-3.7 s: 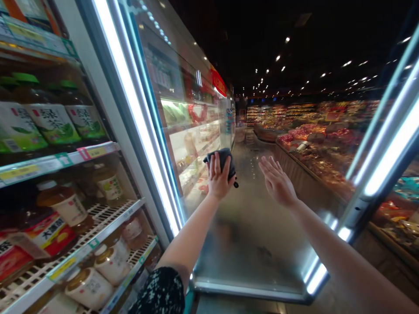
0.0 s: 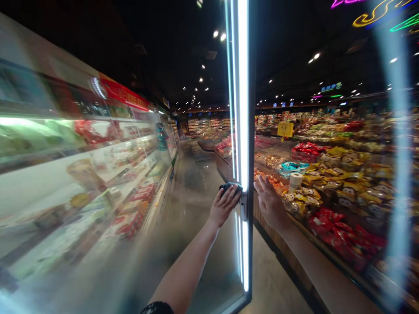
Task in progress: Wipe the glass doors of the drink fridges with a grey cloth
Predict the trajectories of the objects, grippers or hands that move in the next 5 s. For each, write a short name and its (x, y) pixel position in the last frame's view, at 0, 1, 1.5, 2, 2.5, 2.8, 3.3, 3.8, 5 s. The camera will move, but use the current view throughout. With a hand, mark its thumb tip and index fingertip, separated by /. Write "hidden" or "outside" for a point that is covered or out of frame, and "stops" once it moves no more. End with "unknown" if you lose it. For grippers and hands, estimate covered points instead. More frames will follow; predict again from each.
grey cloth: (230, 192) (230, 204) (204, 210) (170, 225) (133, 258) (103, 257) (65, 290) outside outside
left hand: (231, 202)/(241, 193) (228, 214)/(237, 207) (206, 224)/(214, 214) (176, 238)/(183, 226) (141, 266)/(146, 249) (120, 270)/(118, 252) (92, 293)/(72, 279) outside outside
right hand: (262, 197)/(254, 181) (252, 214)/(244, 201) (239, 234)/(232, 220) (215, 254)/(207, 238) (188, 252)/(178, 238) (169, 258)/(150, 249) (157, 261)/(139, 252) stops

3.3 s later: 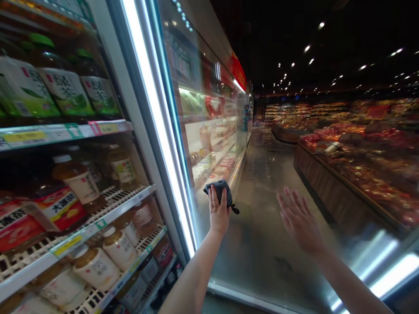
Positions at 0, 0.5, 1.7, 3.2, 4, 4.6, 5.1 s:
grey cloth: (219, 194) (202, 200) (203, 198) (268, 200) (293, 204) (338, 206) (375, 216)
left hand: (227, 205)/(228, 189) (210, 206)/(201, 192) (210, 211)/(205, 196) (267, 213)/(277, 202) (295, 216)/(313, 207) (334, 222)/(358, 215) (370, 231)/(397, 228)
right hand: (284, 212)/(279, 195) (281, 213)/(278, 198) (281, 214)/(278, 198) (310, 223)/(306, 206) (358, 244)/(356, 222) (398, 260)/(398, 235) (412, 273)/(415, 248)

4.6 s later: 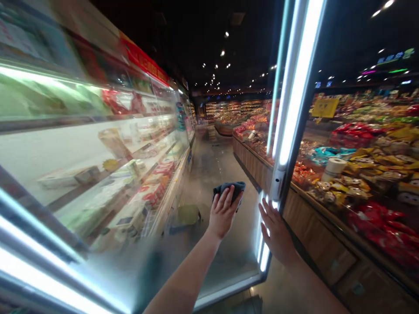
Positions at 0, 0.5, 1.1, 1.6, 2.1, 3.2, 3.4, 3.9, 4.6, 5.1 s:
grey cloth: (229, 194) (253, 192) (258, 205) (260, 195) (247, 203) (180, 236) (189, 234) (162, 241) (102, 271) (83, 275)
left hand: (229, 209)/(239, 197) (252, 206)/(263, 197) (261, 216)/(268, 211) (257, 211)/(266, 206) (247, 216)/(256, 210) (192, 239)/(193, 234) (190, 243)/(198, 237) (164, 250)/(170, 242) (120, 269)/(112, 261) (101, 273)/(87, 268)
right hand: (266, 222)/(260, 205) (277, 226)/(272, 209) (277, 225)/(275, 212) (282, 230)/(275, 218) (266, 241)/(260, 230) (226, 228)/(220, 218) (224, 229)/(220, 219) (189, 240)/(180, 229) (182, 243)/(175, 248) (183, 243)/(176, 246)

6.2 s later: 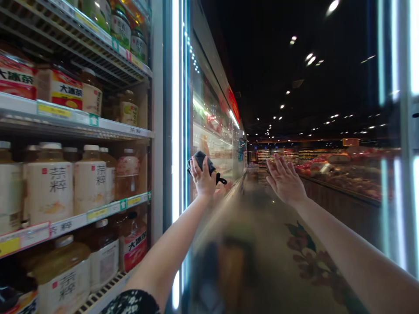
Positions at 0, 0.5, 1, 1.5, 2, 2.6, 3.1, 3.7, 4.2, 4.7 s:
grey cloth: (202, 166) (205, 168) (221, 170) (235, 171) (254, 189) (261, 188) (286, 195) (299, 189) (325, 206) (358, 218)
left hand: (212, 176)/(207, 160) (215, 178)/(211, 161) (234, 180)/(231, 162) (246, 185)/(246, 166) (263, 203)/(270, 183) (270, 203)/(276, 183) (291, 210)/(304, 192) (306, 209)/(321, 188) (331, 225)/(351, 205) (361, 238)/(390, 223)
right hand: (268, 177)/(268, 159) (268, 177)/(269, 159) (271, 176)/(268, 159) (304, 182)/(295, 166) (309, 180)/(301, 167) (326, 202)/(313, 185) (345, 217)/(326, 198) (382, 227)/(355, 207) (397, 227)/(370, 207) outside/(392, 219)

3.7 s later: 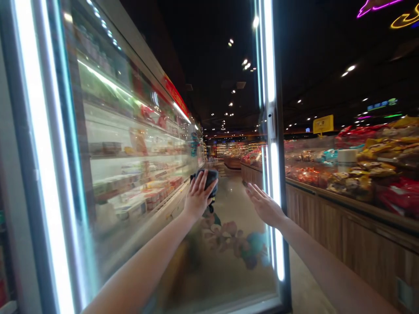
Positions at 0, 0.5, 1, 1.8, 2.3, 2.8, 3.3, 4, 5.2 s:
grey cloth: (206, 183) (226, 194) (248, 198) (261, 192) (259, 202) (239, 215) (213, 219) (169, 215) (147, 223)
left hand: (212, 199)/(219, 180) (230, 208)/(239, 190) (250, 213)/(261, 198) (266, 206)/(273, 193) (263, 214)/(271, 200) (237, 223)/(249, 215) (210, 234)/(221, 223) (182, 229)/(184, 209) (149, 241)/(153, 219)
right hand: (256, 202)/(244, 190) (264, 200)/(253, 188) (279, 207)/(264, 194) (294, 215)/(276, 201) (289, 215)/(274, 202) (270, 216)/(257, 207) (246, 217)/(233, 208) (222, 220)/(210, 205) (182, 230)/(169, 216)

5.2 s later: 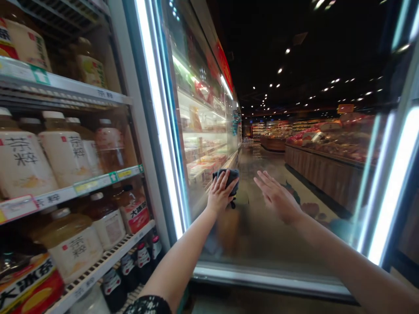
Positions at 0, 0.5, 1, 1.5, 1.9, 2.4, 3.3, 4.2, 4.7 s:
grey cloth: (227, 182) (191, 177) (187, 179) (188, 181) (190, 186) (195, 193) (226, 201) (267, 211) (285, 209)
left hand: (227, 197)/(234, 179) (200, 191)/(200, 173) (193, 192)/(191, 174) (194, 194)/(190, 176) (194, 198)/(192, 180) (204, 203)/(197, 186) (233, 209)/(234, 193) (269, 223)/(278, 206) (291, 223)/(303, 205)
right hand: (267, 193)/(252, 178) (262, 195)/(249, 181) (245, 197)/(233, 184) (247, 206)/(236, 192) (247, 212)/(236, 198) (260, 214)/(251, 197) (302, 213)/(307, 195) (318, 217)/(322, 199) (332, 215)/(333, 197)

